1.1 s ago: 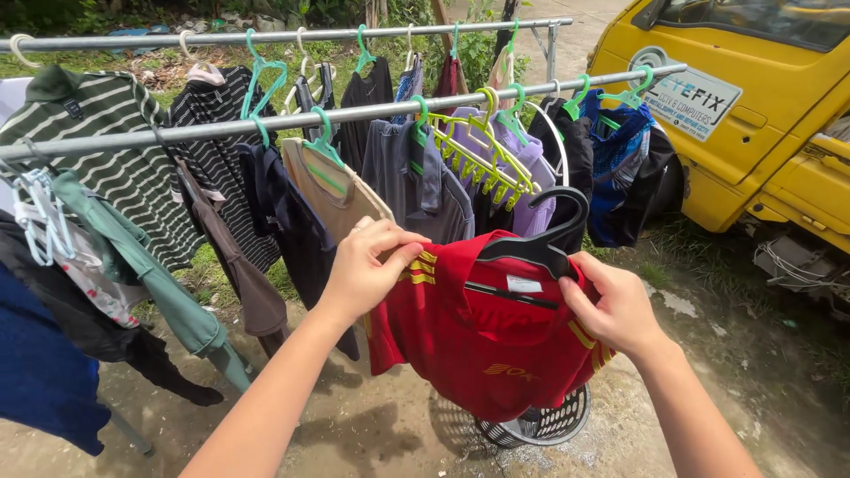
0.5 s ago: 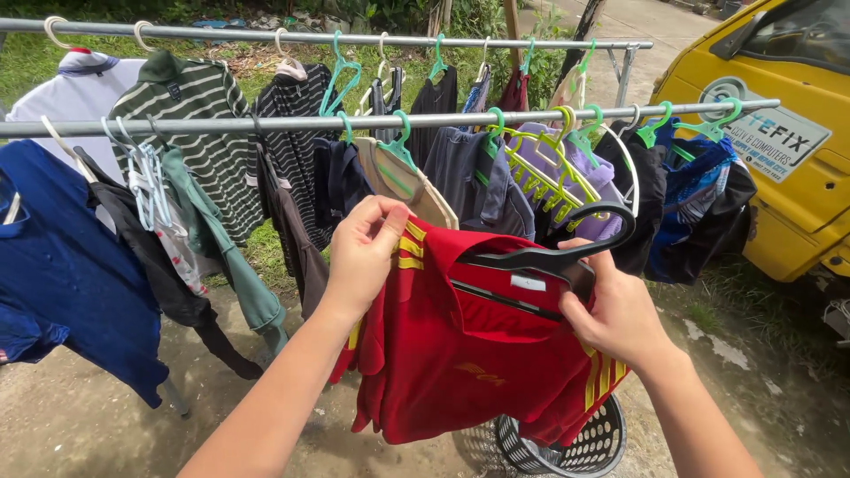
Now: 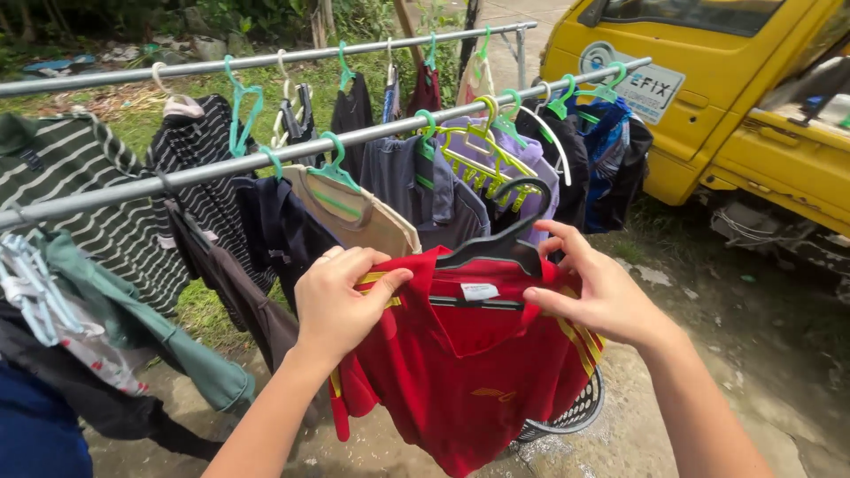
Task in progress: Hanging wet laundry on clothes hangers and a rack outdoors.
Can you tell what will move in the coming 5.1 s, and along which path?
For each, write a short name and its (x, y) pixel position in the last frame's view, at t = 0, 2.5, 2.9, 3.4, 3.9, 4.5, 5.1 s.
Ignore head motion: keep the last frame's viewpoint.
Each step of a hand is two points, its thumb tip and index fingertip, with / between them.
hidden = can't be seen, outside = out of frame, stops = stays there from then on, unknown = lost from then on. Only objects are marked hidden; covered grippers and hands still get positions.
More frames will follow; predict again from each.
red jersey with yellow stripes: (458, 365) (575, 182) stops
dark navy T-shirt: hidden (553, 320) (553, 320) (533, 367) (547, 332) (619, 276) (614, 272)
right hand: (534, 284)/(538, 233) (596, 183)/(597, 171) (562, 373)/(565, 361) (527, 405)/(528, 397) (542, 367)/(541, 365) (643, 312)/(629, 312) (592, 306)/(602, 309)

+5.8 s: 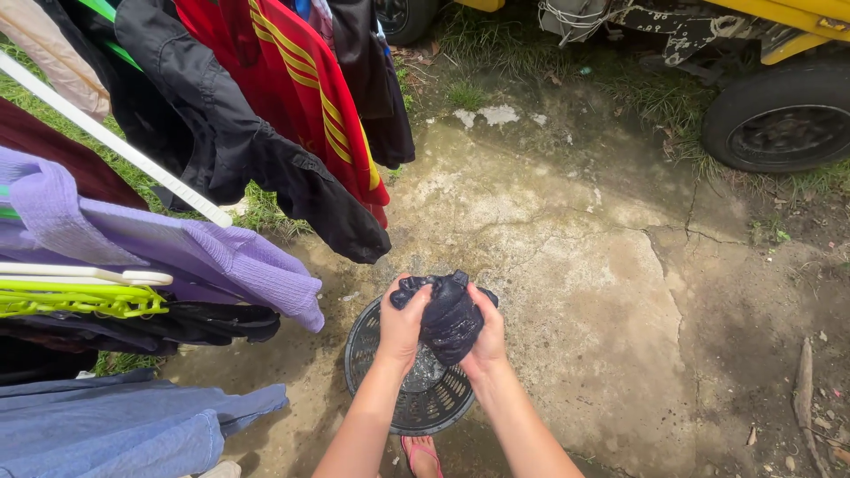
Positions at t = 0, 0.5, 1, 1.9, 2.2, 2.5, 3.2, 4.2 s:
dark navy T-shirt: (448, 316) (463, 333) (463, 347) (475, 476) outside outside outside outside
left hand: (430, 289)/(426, 283) (489, 385)/(497, 385) (465, 379)/(465, 348) (99, 349)/(167, 317) outside (228, 460)/(178, 367) (570, 461)/(539, 403) outside
right hand: (474, 288)/(453, 284) (431, 291)/(425, 309) (438, 287)/(435, 291) (767, 180)/(728, 177) outside outside outside outside

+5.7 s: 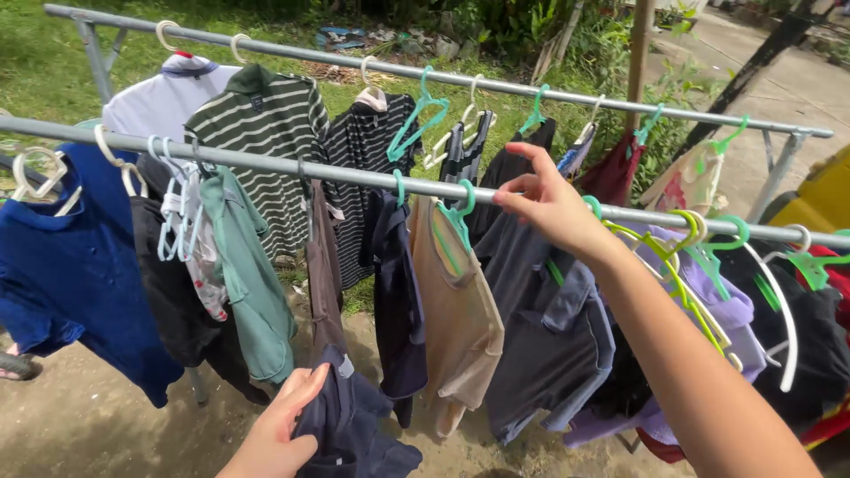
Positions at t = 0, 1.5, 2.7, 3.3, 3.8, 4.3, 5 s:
dark navy T-shirt: (348, 425) (356, 366) outside outside outside outside outside
teal plastic hanger: (420, 117) (464, 74) outside (557, 438) (452, 406) (289, 367) (378, 369)
left hand: (305, 444)/(330, 372) (354, 372)/(355, 371) outside (394, 426)/(374, 396) (290, 394)/(278, 374) (139, 382)/(138, 361) (241, 390)/(238, 367)
right hand: (497, 201)/(504, 152) (470, 104)/(470, 88) outside outside (371, 458)/(371, 429) (433, 467)/(431, 458) (465, 448)/(465, 417)

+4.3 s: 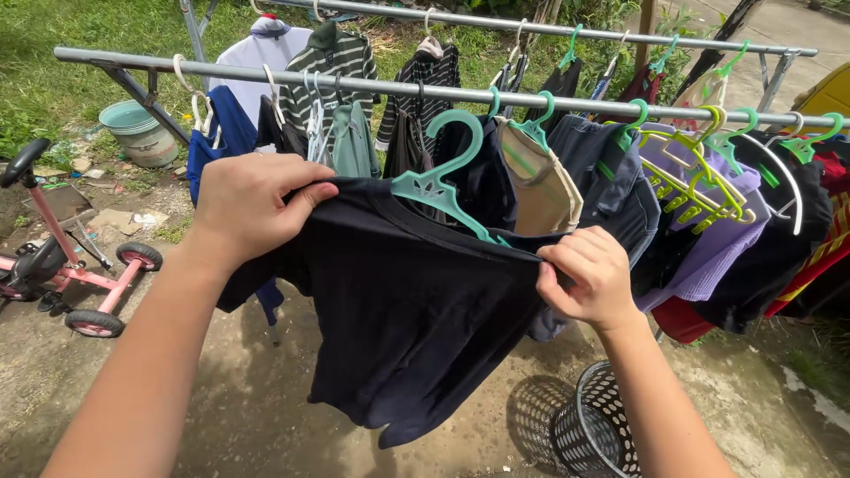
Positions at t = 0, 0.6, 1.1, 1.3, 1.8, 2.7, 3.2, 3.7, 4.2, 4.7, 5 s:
dark navy T-shirt: (405, 305) (479, 305) (508, 320) (528, 322) (503, 235) outside (322, 9) (347, 68) (344, 79) (348, 40) (348, 40)
teal plastic hanger: (428, 193) (574, 163) (604, 207) (669, 220) (661, 38) outside outside outside outside outside outside
left hand: (334, 188)/(327, 176) (410, 193)/(398, 184) (429, 203)/(426, 159) (442, 210)/(439, 189) (473, 358)/(425, 301) outside outside (358, 49)/(353, 68) (338, 71)/(323, 78) (353, 43)/(353, 42) (347, 38)/(348, 38)
right hand: (540, 264)/(540, 255) (579, 226)/(578, 205) (621, 261)/(623, 245) (632, 261)/(632, 250) (623, 150)/(621, 145) outside outside (359, 58)/(354, 64) (355, 56)/(356, 66) (378, 55)/(381, 50) (439, 46)/(442, 35)

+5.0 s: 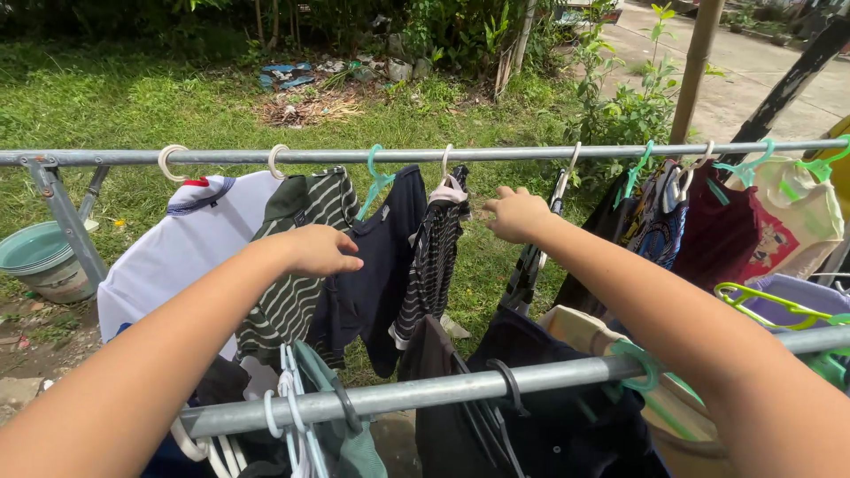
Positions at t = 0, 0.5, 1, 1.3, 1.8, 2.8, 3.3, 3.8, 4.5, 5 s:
white shirt on a hanger: (186, 259) (186, 259) (231, 304) (242, 299) (208, 327) (192, 233) stops
green striped polo on a hanger: (299, 272) (299, 272) (299, 272) (313, 306) (306, 311) (301, 291) (279, 254) stops
black pinstriped shirt on a hanger: (432, 266) (432, 266) (432, 266) (432, 266) (432, 266) (451, 284) (427, 251) stops
gray striped tank top on a hanger: (531, 272) (531, 272) (531, 272) (531, 272) (531, 272) (531, 272) (536, 248) (524, 263) (518, 233) (518, 236)
black top on a green hanger: (604, 232) (604, 232) (604, 232) (604, 232) (604, 232) (604, 232) (604, 232) (604, 232) (571, 257) (549, 244)
left hand: (358, 270)/(354, 254) (191, 256)/(192, 237) (208, 205)/(206, 165) (203, 211)/(210, 197) (165, 221)/(164, 206) (281, 253)/(304, 203) (333, 248)/(355, 202) (405, 271)/(422, 231) (498, 242)/(515, 210) (533, 234)/(538, 199)
right hand: (485, 228)/(480, 205) (523, 222)/(525, 184) (352, 195)/(334, 158) (291, 211)/(272, 170) (282, 211)/(276, 187) (432, 230)/(461, 219) (534, 211)/(542, 211) (522, 230)/(523, 190) (582, 220)/(577, 215) (535, 197)/(539, 184)

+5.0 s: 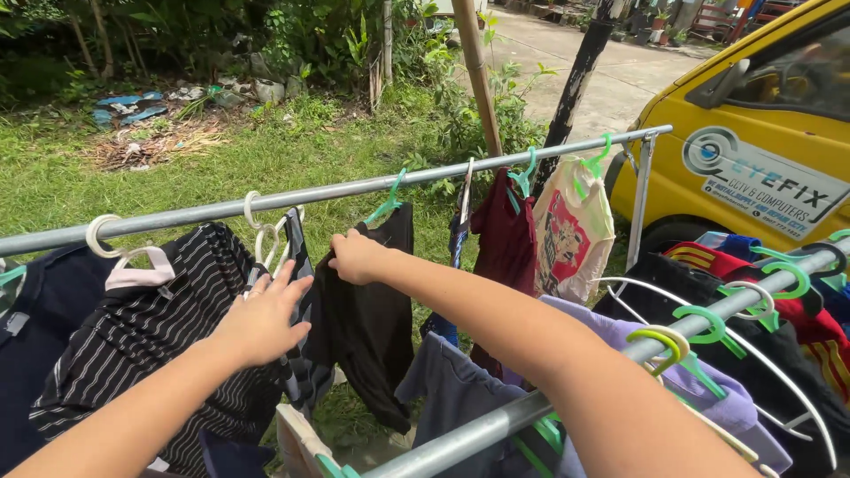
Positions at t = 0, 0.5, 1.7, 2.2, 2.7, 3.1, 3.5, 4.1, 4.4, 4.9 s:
gray striped tank top on a hanger: (303, 325) (312, 320) (312, 320) (312, 320) (312, 320) (353, 322) (317, 350) stops
black top on a green hanger: (369, 319) (406, 283) stops
blue printed shirt on a hanger: (452, 279) (466, 297) (457, 276) stops
maroon top on a teal hanger: (505, 246) (505, 246) (505, 246) (505, 246) (505, 246) (560, 241) hidden hidden hidden hidden
cream printed top on a green hanger: (574, 232) (574, 232) (559, 233) (559, 237) (564, 248) (607, 234) hidden hidden hidden hidden
left hand: (305, 329)/(313, 276) (381, 288)/(372, 295) (335, 291)/(326, 270) unknown
right hand: (333, 266)/(343, 246) (453, 253)/(480, 253) (541, 212)/(535, 206) (563, 227)/(563, 205) (582, 206)/(585, 190) (528, 213)/(531, 190) (389, 364)/(377, 315) outside outside outside

